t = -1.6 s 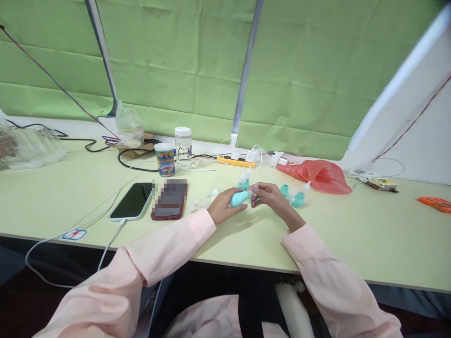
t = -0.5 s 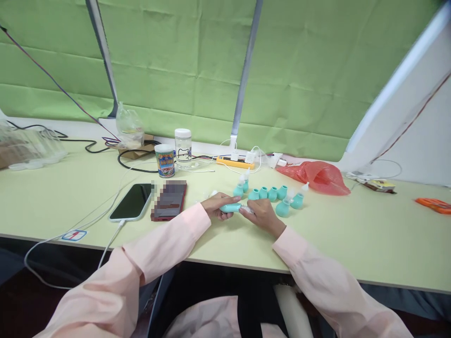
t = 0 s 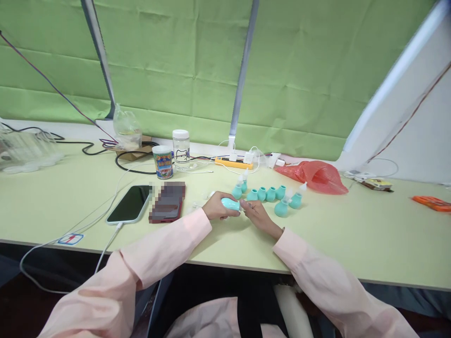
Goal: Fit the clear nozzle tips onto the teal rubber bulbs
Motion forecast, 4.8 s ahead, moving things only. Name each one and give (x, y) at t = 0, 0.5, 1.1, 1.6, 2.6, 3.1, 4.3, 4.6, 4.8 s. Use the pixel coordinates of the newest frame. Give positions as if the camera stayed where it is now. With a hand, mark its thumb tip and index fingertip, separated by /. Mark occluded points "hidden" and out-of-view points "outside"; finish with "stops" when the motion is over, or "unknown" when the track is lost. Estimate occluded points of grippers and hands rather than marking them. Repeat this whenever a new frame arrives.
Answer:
teal rubber bulb: (230, 204) (231, 204) (232, 201) (242, 200) (250, 211) (251, 209) (245, 211) stops
clear nozzle tip: (242, 207) (243, 206) (247, 197) (251, 193) (240, 200) (237, 199) (235, 205) stops
left hand: (242, 214)/(239, 205) (242, 212)/(238, 203) (244, 207)/(241, 195) (237, 197)/(238, 184) (227, 191)/(227, 191) (233, 199)/(234, 194) (234, 207)/(233, 207) stops
right hand: (241, 201)/(252, 215) (241, 197)/(252, 212) (241, 196)/(245, 203) (251, 191)/(247, 190) (243, 203)/(242, 201) (240, 207)/(238, 203) (243, 211)/(237, 203) (240, 213)/(234, 207) (239, 214)/(234, 211)

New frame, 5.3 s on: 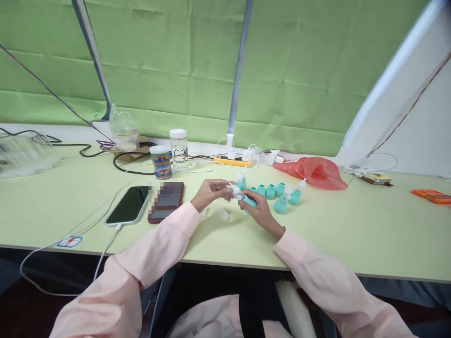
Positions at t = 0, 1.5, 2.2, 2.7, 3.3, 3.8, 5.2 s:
clear nozzle tip: (237, 192) (253, 197) (248, 188) stops
clear nozzle tip: (224, 215) (224, 215) (234, 210) (231, 204) (234, 202) (235, 201) (238, 200)
left hand: (233, 190)/(236, 185) (218, 207)/(225, 208) (223, 205)/(224, 206) (226, 196)/(229, 194) (229, 198)/(232, 197) (229, 199)/(233, 200) (234, 199)/(238, 195)
right hand: (240, 201)/(238, 197) (243, 202)/(244, 191) (232, 213)/(230, 209) (234, 204)/(233, 201) (238, 200)/(235, 198) (239, 200)/(235, 197) (241, 197)/(237, 199)

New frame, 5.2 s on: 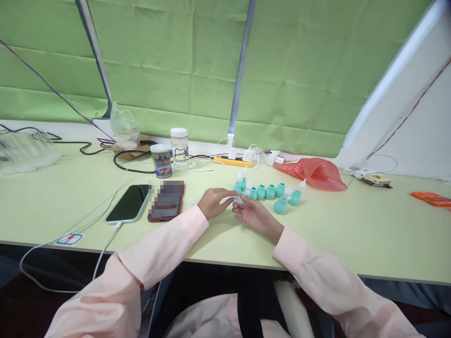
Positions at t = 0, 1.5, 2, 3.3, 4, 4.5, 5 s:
teal rubber bulb: (253, 193) (253, 193) (257, 193) (239, 220) (244, 207) stops
left hand: (234, 199)/(238, 195) (234, 203)/(236, 196) (234, 199)/(236, 189) (234, 200)/(237, 194) (235, 195)/(234, 197) (236, 200)/(232, 201) (236, 211)/(234, 207)
right hand: (241, 197)/(236, 199) (260, 188)/(258, 186) (256, 194)/(256, 189) (238, 221)/(243, 218) (238, 210)/(241, 208) (238, 210)/(241, 209) (237, 219)/(244, 218)

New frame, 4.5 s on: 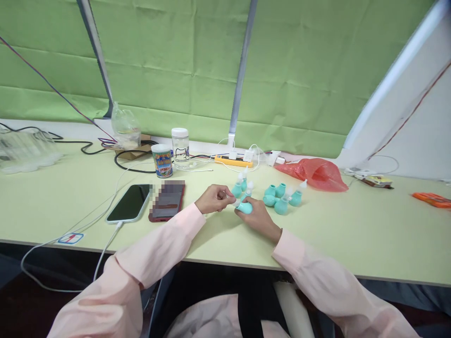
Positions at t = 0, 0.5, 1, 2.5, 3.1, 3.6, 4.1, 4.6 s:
teal rubber bulb: (245, 207) (244, 211) (248, 218) (242, 212) (239, 213) (239, 210) (247, 204) (247, 203)
left hand: (237, 200)/(233, 201) (237, 212)/(235, 207) (240, 213)/(239, 209) (235, 195)/(222, 203) (225, 198)/(225, 206) (226, 200)/(226, 202) (221, 191)/(223, 186) (226, 203)/(229, 200)
right hand: (239, 211)/(242, 209) (238, 220)/(245, 218) (241, 224)/(244, 221) (238, 216)/(240, 214) (235, 216)/(236, 213) (230, 220)/(239, 216) (240, 200)/(242, 204) (239, 205)/(240, 205)

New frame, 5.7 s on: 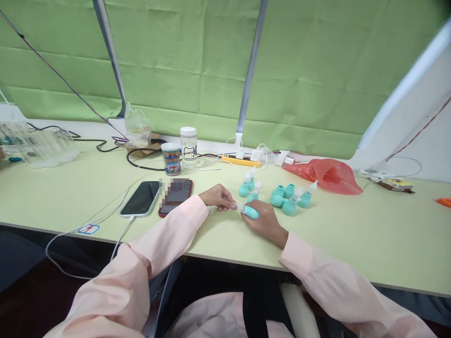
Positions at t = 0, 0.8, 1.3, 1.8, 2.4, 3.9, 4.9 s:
teal rubber bulb: (251, 212) (250, 211) (248, 211) (249, 218) (247, 203) (225, 181) (225, 181)
clear nozzle tip: (241, 207) (240, 207) (242, 200) (242, 201) (241, 190) (226, 171) (226, 171)
left hand: (237, 208)/(235, 208) (241, 210)/(240, 207) (244, 193)/(242, 200) (241, 192)/(245, 197) (241, 183)/(244, 186) (224, 174)/(221, 164) (224, 190)/(229, 182)
right hand: (245, 212)/(243, 211) (240, 214)/(244, 215) (241, 208)/(243, 213) (241, 211)/(243, 219) (242, 209)/(244, 200) (234, 203)/(228, 202) (233, 200)/(230, 199)

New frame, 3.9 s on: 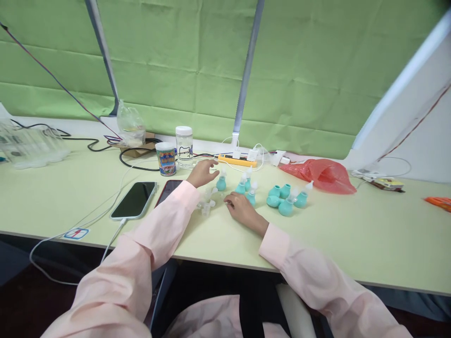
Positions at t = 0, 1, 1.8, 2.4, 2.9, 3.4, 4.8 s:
clear nozzle tip: (214, 192) (217, 186) (227, 197) (226, 197) (226, 195) (228, 197) (234, 195)
left hand: (220, 174)/(218, 165) (221, 191)/(226, 182) (229, 201)/(230, 197) (228, 199)/(225, 194) (228, 199)/(225, 193) (228, 202)/(228, 196) (234, 198)/(239, 194)
right hand: (230, 204)/(224, 203) (230, 201)/(227, 200) (233, 199)/(231, 197) (234, 198)/(231, 197) (233, 196)/(233, 193) (234, 198)/(234, 190) (233, 196)/(231, 199)

